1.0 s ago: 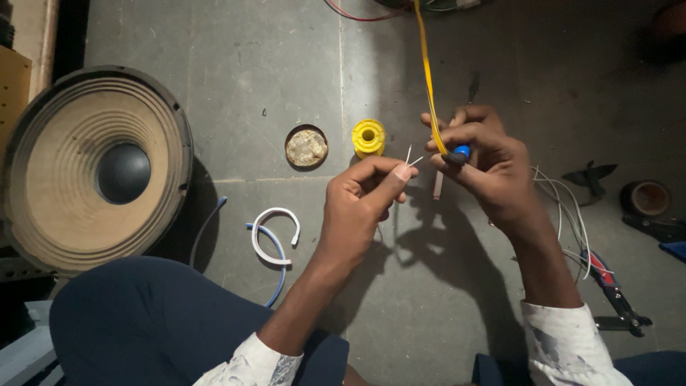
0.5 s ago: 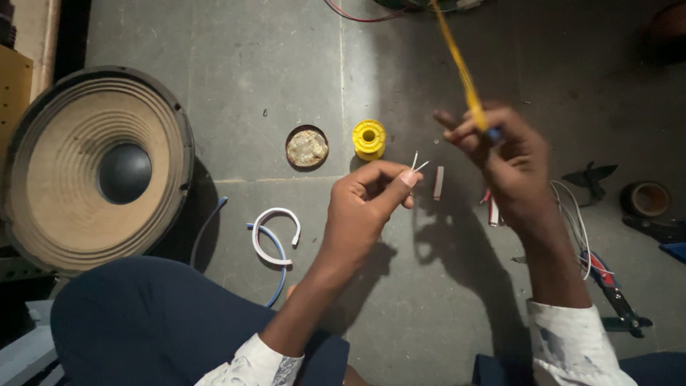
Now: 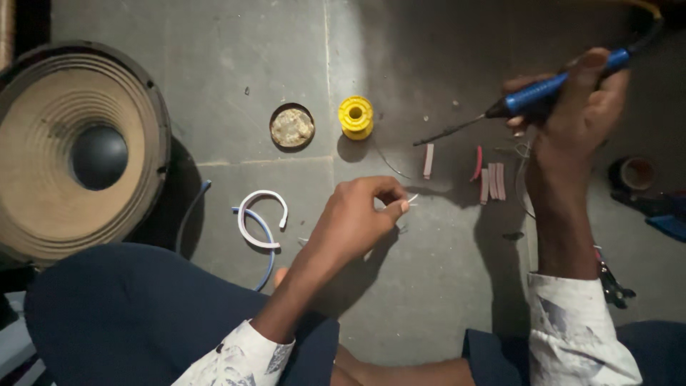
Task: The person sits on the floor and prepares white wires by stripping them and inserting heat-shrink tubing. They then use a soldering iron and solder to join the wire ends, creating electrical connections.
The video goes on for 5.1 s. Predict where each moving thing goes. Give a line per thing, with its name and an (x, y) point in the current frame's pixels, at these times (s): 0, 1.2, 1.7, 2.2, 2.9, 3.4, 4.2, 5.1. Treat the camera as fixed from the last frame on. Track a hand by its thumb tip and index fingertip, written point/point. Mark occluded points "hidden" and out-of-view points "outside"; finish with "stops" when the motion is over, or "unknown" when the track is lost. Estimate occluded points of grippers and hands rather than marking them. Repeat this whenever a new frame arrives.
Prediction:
blue soldering iron with yellow cord: (531, 98) (491, 128) (519, 120) (551, 115) (551, 117) (537, 125) (504, 139) (499, 142)
thin white two-core wire: (407, 203) (398, 224) (410, 207) (422, 196) (412, 191) (416, 192) (424, 184) (424, 185)
left hand: (405, 199)/(401, 193) (378, 225)/(383, 221) (408, 210)/(403, 205) (419, 197)/(413, 197) (417, 193)/(421, 169) (423, 194)/(419, 186) (424, 195)/(426, 175) (424, 195)/(425, 179)
right hand: (588, 70)/(571, 69) (528, 93)/(514, 101) (570, 87)/(554, 88) (604, 89)/(588, 85) (611, 93)/(604, 75) (585, 107)/(582, 87) (546, 112)/(544, 101) (537, 111)/(536, 102)

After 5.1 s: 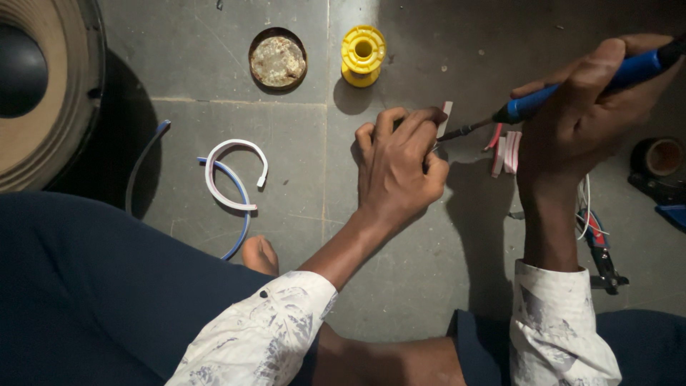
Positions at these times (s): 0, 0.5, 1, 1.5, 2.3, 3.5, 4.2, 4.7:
blue soldering iron with yellow cord: (537, 104) (556, 99) (538, 101) (538, 99) (536, 100) (556, 99) (538, 102) (533, 103)
right hand: (601, 66)/(595, 55) (626, 74)/(618, 54) (604, 67)/(596, 56) (605, 67)/(598, 53) (601, 66)/(594, 57) (628, 65)/(619, 54) (600, 71)/(596, 59) (596, 71)/(590, 59)

